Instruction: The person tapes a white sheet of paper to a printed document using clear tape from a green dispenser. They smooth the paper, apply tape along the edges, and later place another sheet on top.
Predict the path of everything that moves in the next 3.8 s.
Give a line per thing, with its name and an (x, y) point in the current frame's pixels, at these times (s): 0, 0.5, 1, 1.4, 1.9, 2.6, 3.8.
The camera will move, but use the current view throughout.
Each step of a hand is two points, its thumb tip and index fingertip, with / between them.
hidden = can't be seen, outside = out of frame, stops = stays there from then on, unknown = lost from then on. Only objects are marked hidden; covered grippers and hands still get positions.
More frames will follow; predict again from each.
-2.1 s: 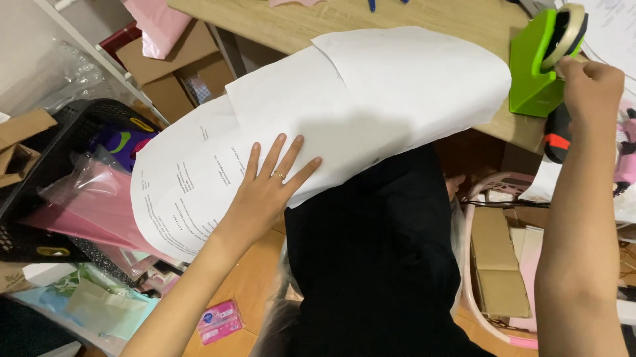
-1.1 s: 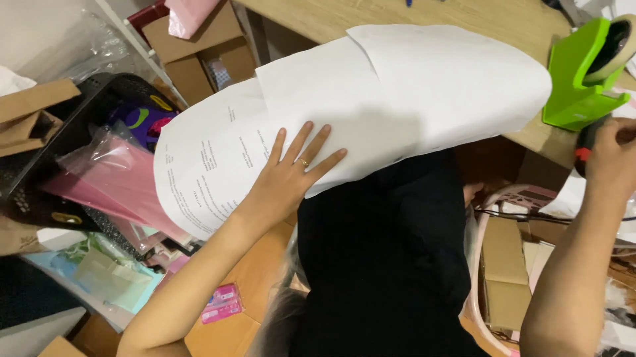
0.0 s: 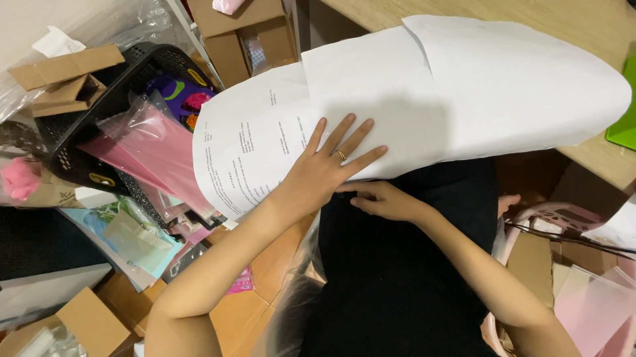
left hand: (335, 182)/(386, 147) (338, 182)/(384, 148) (342, 181)/(383, 148) (335, 178)/(383, 147) (328, 169)/(380, 144) (335, 182)/(381, 146) (330, 167)/(363, 131)
right hand: (353, 200)/(335, 190) (349, 199)/(337, 185) (349, 184)/(344, 192) (353, 199)/(344, 201) (350, 209)/(353, 211) (335, 178)/(334, 179) (373, 173)/(378, 110)

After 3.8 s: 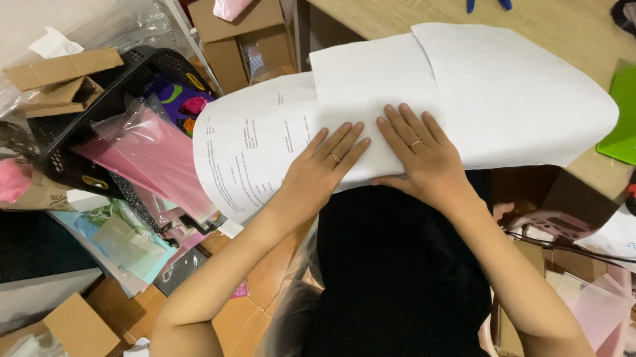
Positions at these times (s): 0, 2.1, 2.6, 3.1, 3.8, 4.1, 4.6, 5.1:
left hand: (332, 174)/(366, 139) (284, 164)/(319, 133) (282, 169)/(313, 136) (284, 164)/(320, 140) (294, 175)/(323, 142) (294, 179)/(323, 142) (293, 174)/(323, 142) (298, 170)/(324, 143)

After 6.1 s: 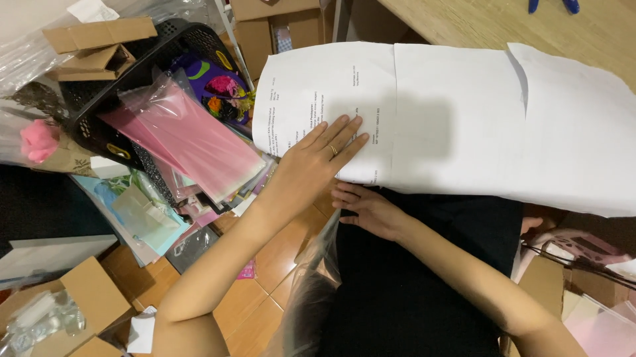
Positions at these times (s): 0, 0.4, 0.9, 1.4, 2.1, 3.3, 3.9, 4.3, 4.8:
white paper-wrapped package: (445, 122) (446, 123) (450, 122) (448, 122) (450, 122) (458, 124) (476, 122) (469, 136) (447, 203)
left hand: (336, 157)/(366, 137) (334, 158)/(367, 136) (340, 160)/(373, 138) (340, 162)/(373, 138) (338, 163)/(374, 137) (338, 166)/(374, 139) (439, 154)/(408, 103) (447, 121)/(425, 85) (422, 225)/(417, 175)
right hand: (347, 206)/(337, 186) (335, 213)/(332, 211) (338, 185)/(340, 188) (337, 181)/(340, 185) (338, 177)/(337, 186) (332, 181)/(327, 196) (517, 124)/(532, 98) (510, 123)/(522, 100) (498, 252)/(512, 193)

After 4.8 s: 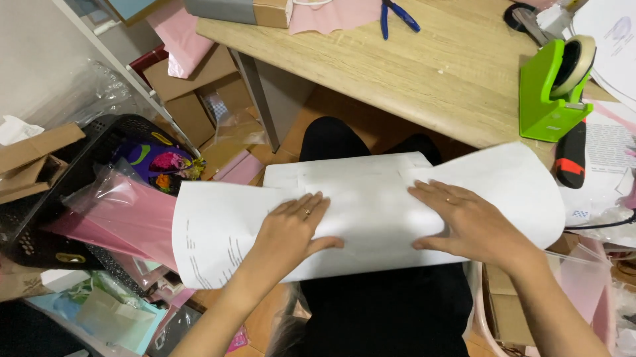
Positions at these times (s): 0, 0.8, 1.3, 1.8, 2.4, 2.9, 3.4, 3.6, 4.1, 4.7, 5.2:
white paper-wrapped package: (360, 216) (356, 171) (351, 169) (348, 167) stops
clear tape strip: hidden hidden hidden hidden hidden hidden hidden (566, 133) (525, 140) (380, 161) (368, 160)
left hand: (342, 243)/(326, 200) (327, 208)/(321, 170) (350, 180)/(314, 159) (348, 185)/(332, 172) (389, 195)/(387, 175) (389, 189)/(389, 179) (388, 189)/(389, 178) (388, 189)/(389, 179) (387, 191)/(387, 180) stops
right hand: (417, 244)/(411, 189) (380, 237)/(395, 190) (385, 238)/(373, 182) (401, 236)/(382, 179) (406, 200)/(411, 151) (594, 92)/(600, 85) (602, 108)/(626, 101) (565, 130)/(572, 133) (521, 143)/(524, 147) (383, 165)/(386, 167) (372, 163)/(374, 166)

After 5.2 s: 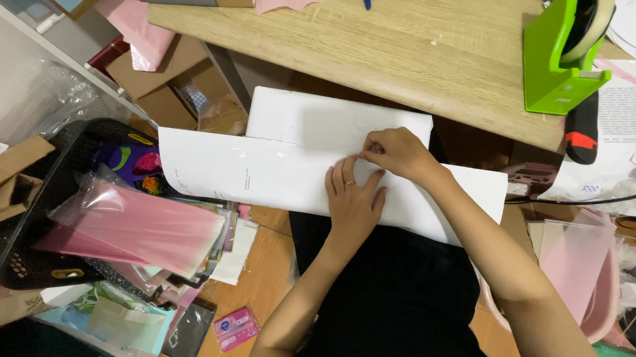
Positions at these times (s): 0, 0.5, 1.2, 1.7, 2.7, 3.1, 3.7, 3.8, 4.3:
clear tape strip: hidden hidden hidden hidden (481, 136) (402, 160) (399, 162) (399, 162) hidden
left hand: (383, 188)/(380, 173) (382, 188)/(380, 173) (378, 187)/(388, 174) (411, 193)/(420, 172) (407, 194)/(417, 175) (408, 197)/(417, 176) (408, 198)/(416, 177) (408, 198)/(416, 178) (399, 198)/(408, 178)
right hand: (365, 157)/(368, 159) (363, 155)/(380, 148) (465, 113)/(472, 111) (588, 62)/(612, 50) (489, 138)/(489, 138) (407, 160)/(409, 159) (398, 161)/(413, 160) (397, 160)/(420, 158) (440, 155)/(454, 153)

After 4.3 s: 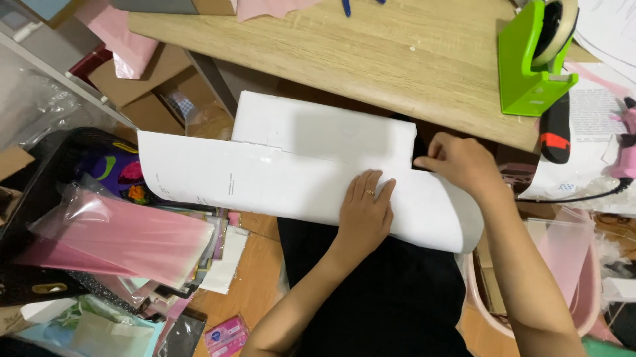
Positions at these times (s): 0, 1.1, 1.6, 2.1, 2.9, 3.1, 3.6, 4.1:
white paper-wrapped package: (321, 167) (324, 172) (330, 177) (336, 178) stops
left hand: (383, 201)/(391, 181) (285, 175)/(238, 159) (281, 176)/(242, 168) (283, 176)/(235, 166) (276, 173)/(234, 165) (275, 174)/(234, 165) (275, 173)/(235, 164) (269, 174)/(236, 164)
right hand: (422, 157)/(435, 155) (559, 88)/(576, 88) unknown

